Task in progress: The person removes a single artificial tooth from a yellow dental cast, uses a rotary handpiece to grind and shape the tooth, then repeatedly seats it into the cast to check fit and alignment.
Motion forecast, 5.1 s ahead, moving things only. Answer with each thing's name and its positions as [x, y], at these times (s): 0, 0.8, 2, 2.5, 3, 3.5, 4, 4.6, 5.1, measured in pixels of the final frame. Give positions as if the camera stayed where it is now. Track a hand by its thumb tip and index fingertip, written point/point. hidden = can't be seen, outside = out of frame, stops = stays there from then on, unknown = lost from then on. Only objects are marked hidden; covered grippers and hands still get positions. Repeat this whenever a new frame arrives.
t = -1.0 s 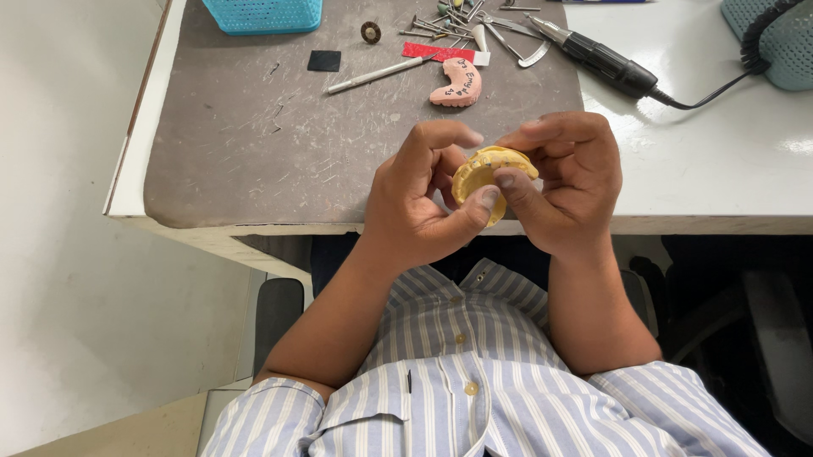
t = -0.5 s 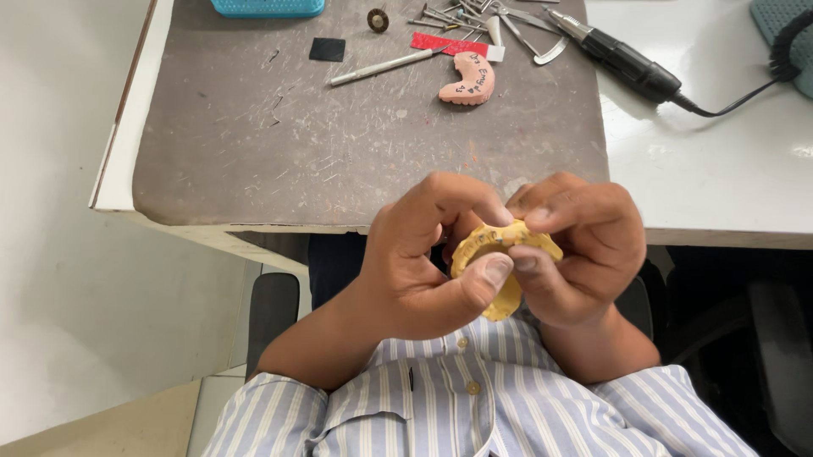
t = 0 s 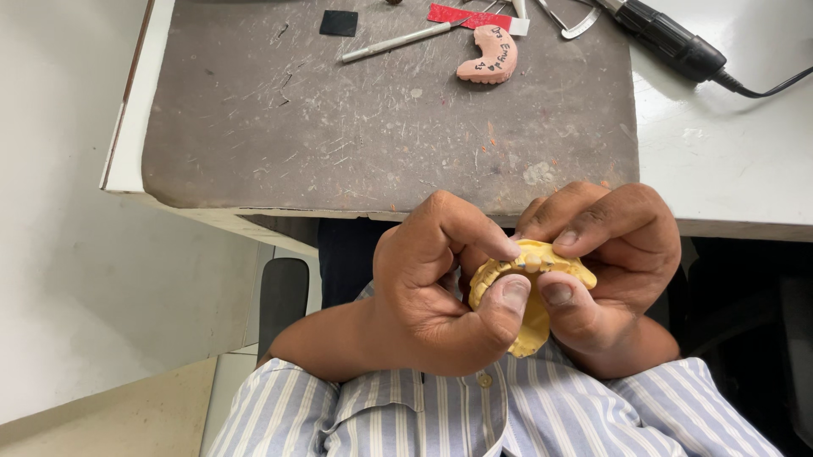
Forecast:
yellow dental cast: [530, 289] [540, 271] [527, 279] [523, 270] [529, 270] [525, 261] [526, 277] [544, 269] [541, 271]
left hand: [512, 276]/[496, 256] [532, 282]/[541, 229] [519, 269]/[516, 240] [520, 261]/[514, 229] [527, 265]/[527, 230] [523, 271]/[510, 224] [522, 261]/[517, 237] [561, 303]/[524, 220] [553, 314]/[519, 223]
right hand: [556, 277]/[574, 241] [535, 293]/[609, 273] [585, 290]/[581, 232] [583, 258]/[578, 223] [596, 265]/[593, 227] [574, 282]/[582, 229] [590, 243]/[585, 230] [603, 200]/[600, 227] [609, 221]/[596, 222]

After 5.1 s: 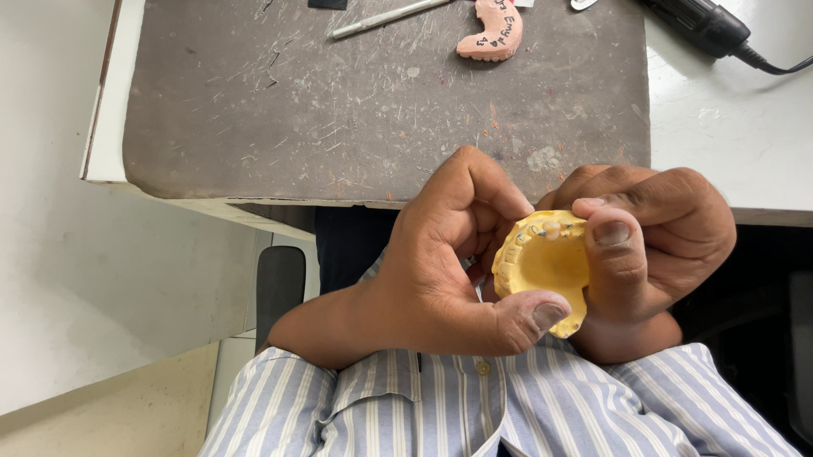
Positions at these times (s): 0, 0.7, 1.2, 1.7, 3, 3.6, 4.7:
yellow dental cast: [544, 267] [540, 257] [549, 250] [548, 262] [559, 289] [545, 286] [523, 254]
left hand: [556, 315]/[521, 215] [570, 340]/[510, 214] [584, 326]/[532, 233] [600, 331]/[547, 254] [599, 328]/[565, 301] [595, 345]/[544, 272] [506, 242]/[516, 218]
right hand: [617, 213]/[603, 213] [605, 237]/[589, 190] [590, 237]/[576, 192] [571, 249]/[556, 216] [599, 295]/[562, 262] [578, 269]/[554, 231] [549, 328]/[591, 241]

